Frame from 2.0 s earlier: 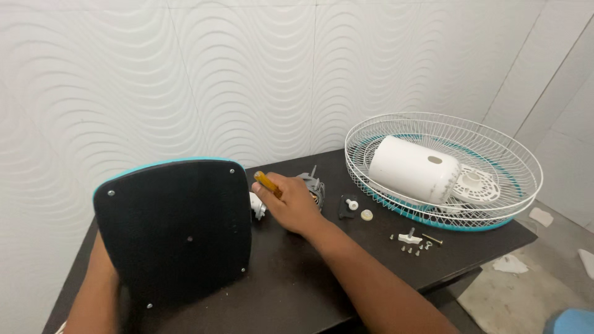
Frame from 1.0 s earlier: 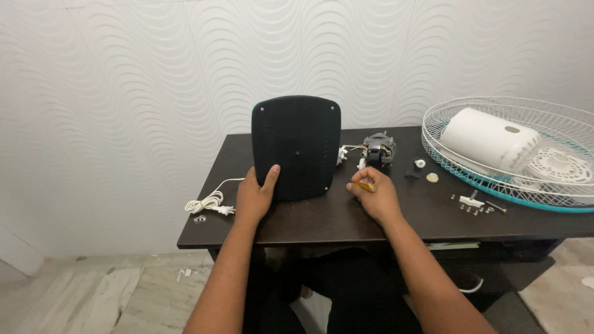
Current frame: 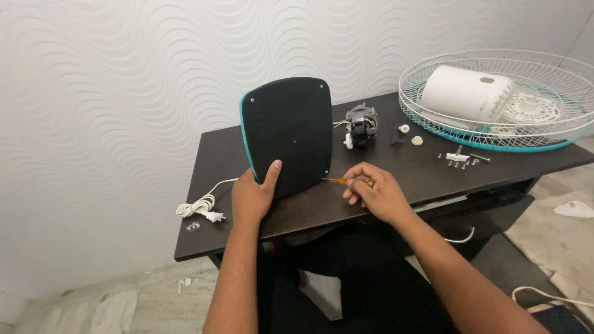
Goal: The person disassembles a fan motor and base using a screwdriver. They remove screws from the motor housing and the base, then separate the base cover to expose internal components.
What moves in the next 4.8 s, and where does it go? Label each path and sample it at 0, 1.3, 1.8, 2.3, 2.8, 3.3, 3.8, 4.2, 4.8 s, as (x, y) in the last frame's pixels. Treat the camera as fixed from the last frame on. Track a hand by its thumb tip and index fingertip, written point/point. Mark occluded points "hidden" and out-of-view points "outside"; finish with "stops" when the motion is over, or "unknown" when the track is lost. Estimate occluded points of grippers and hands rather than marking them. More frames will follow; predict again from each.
black and teal fan base: (288, 135) (290, 140) (288, 146) (291, 145) (290, 147) (290, 149) (292, 152) (289, 159) (291, 147)
yellow-handled screwdriver: (347, 182) (348, 184) (348, 184) (347, 184) (351, 193) (352, 194) (353, 195) (348, 200) (350, 194)
small silver screw: (326, 172) (326, 175) (327, 175) (330, 176) (326, 182) (326, 184) (325, 187) (321, 190) (324, 186)
left hand: (280, 162)/(269, 172) (282, 167)/(267, 163) (287, 187)/(279, 178) (285, 183)/(267, 155) (282, 190)/(273, 168) stops
right hand: (352, 180)/(348, 180) (354, 185)/(351, 180) (350, 181)/(350, 188) (349, 185)/(351, 187) (349, 198)/(347, 191) (348, 196)/(350, 189) (349, 193)/(353, 191) (343, 199)/(345, 194) (342, 191)/(346, 183)

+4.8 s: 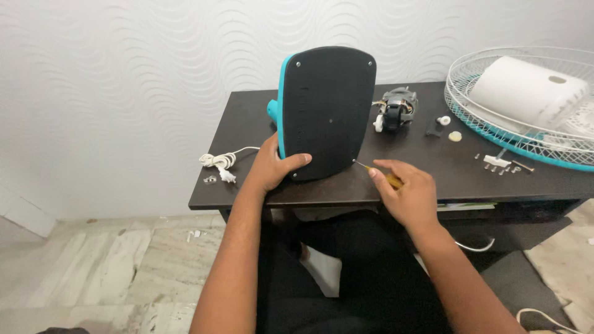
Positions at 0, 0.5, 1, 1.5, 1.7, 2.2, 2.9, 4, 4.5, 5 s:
yellow-handled screwdriver: (380, 174) (382, 174) (384, 174) (384, 176) (382, 175) (384, 176) (384, 178) (373, 163) (368, 158) (369, 157)
right hand: (372, 169)/(377, 162) (377, 173)/(385, 162) (378, 176)/(390, 166) (376, 175)/(385, 167) (381, 174)/(383, 176) (379, 174)/(382, 171) (376, 181)/(383, 178) (355, 162)/(372, 169) (358, 157)/(367, 165) (358, 156)/(369, 158)

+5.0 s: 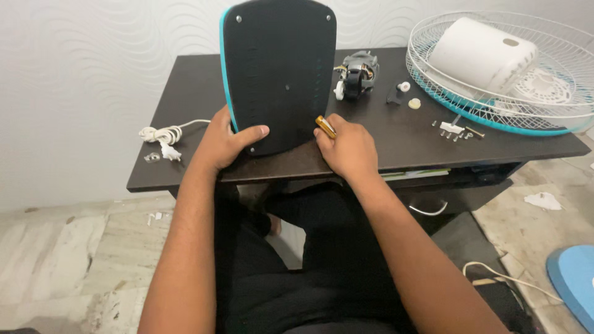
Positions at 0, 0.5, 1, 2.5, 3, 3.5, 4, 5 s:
black and teal fan base: (279, 77) (281, 84) (284, 86) (281, 89) (282, 88) (278, 87) stops
yellow-handled screwdriver: (329, 130) (329, 134) (332, 135) (513, 144) (528, 166) (542, 156) (513, 154) (504, 151)
left hand: (263, 131)/(257, 104) (265, 134)/(256, 107) (270, 135)/(261, 113) (271, 135)/(259, 115) (272, 134)/(262, 122) (269, 135)/(258, 125) stops
right hand: (317, 129)/(328, 131) (314, 137)/(328, 136) (324, 138)/(332, 132) (499, 149)/(505, 138) (524, 141)/(523, 130) (529, 132)/(528, 124) (495, 141)/(498, 130) (488, 143)/(487, 130)

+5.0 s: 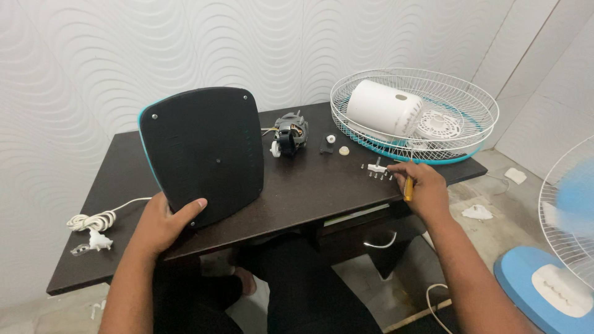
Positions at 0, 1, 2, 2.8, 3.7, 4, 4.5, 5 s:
yellow-handled screwdriver: (409, 182) (408, 183) (419, 188) (212, 251) (216, 248) (217, 246) (220, 245) (206, 244)
left hand: (203, 203)/(190, 194) (202, 202)/(191, 191) (201, 200)/(190, 190) (192, 209)/(188, 194) stops
right hand: (396, 177)/(392, 166) (396, 174)/(395, 168) (397, 184)/(403, 173) (205, 254)/(201, 232) (211, 253)/(203, 237) (215, 252)/(208, 234) (211, 251)/(206, 241) (201, 255)/(212, 242)

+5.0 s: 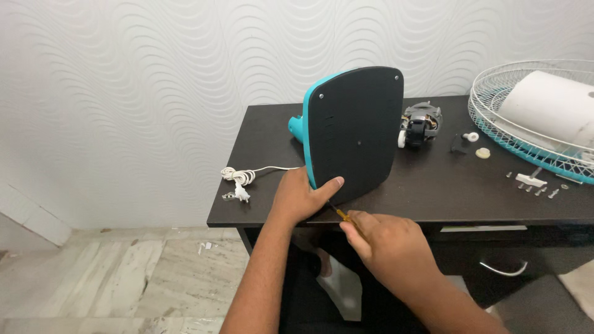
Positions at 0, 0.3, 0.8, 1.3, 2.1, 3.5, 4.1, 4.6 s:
left hand: (339, 180)/(329, 172) (339, 182)/(327, 177) (340, 180)/(327, 174) (340, 180)/(328, 170) (339, 180)/(325, 172) (327, 202)/(326, 193) stops
right hand: (345, 229)/(353, 219) (351, 224)/(352, 204) (340, 231)/(345, 223) (350, 227)/(351, 220) (351, 216)/(354, 214) (347, 222)/(353, 220) (345, 223)/(350, 216) (346, 228)/(346, 220)

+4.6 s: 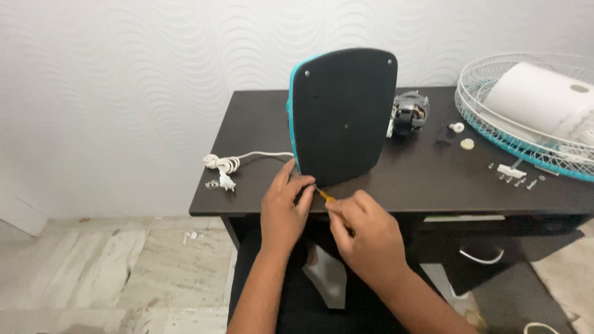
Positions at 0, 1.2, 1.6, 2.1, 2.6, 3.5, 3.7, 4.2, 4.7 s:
yellow-handled screwdriver: (334, 206) (333, 212) (329, 218) (331, 219) (360, 203) (389, 174) stops
small silver screw: (314, 186) (312, 186) (312, 186) (314, 187) (311, 182) (414, 190) (418, 196) (428, 206) (570, 185)
left hand: (312, 188)/(309, 179) (310, 189)/(307, 180) (310, 188)/(307, 181) (312, 188)/(307, 182) (313, 183)/(306, 179) (411, 184)/(411, 185) (414, 191)/(413, 194) (423, 205)/(419, 209) (424, 206)/(417, 208)
right hand: (331, 213)/(331, 205) (327, 216)/(334, 207) (314, 227)/(319, 214) (322, 225)/(322, 212) (353, 208)/(352, 193) (406, 206)/(417, 195) (413, 204)/(420, 197) (430, 208)/(431, 206) (574, 187)/(575, 185)

